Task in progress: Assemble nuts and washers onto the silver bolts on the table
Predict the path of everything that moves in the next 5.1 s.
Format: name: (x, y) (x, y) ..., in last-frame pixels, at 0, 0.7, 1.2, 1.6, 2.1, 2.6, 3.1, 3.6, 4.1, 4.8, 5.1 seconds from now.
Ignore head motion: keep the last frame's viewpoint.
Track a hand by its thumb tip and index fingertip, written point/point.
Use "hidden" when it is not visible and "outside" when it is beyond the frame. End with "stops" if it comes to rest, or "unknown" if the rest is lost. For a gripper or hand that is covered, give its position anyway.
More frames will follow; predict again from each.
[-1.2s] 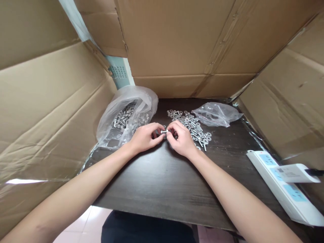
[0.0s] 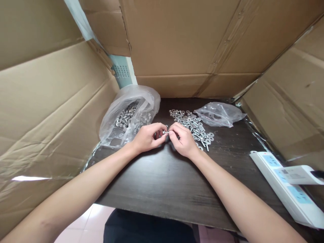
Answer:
right hand: (170, 131)/(170, 137) (172, 126)/(176, 136) (172, 126)/(175, 136) (173, 126)/(175, 134) (170, 129)/(172, 137) (171, 128)/(171, 137) (173, 131)/(170, 128) stops

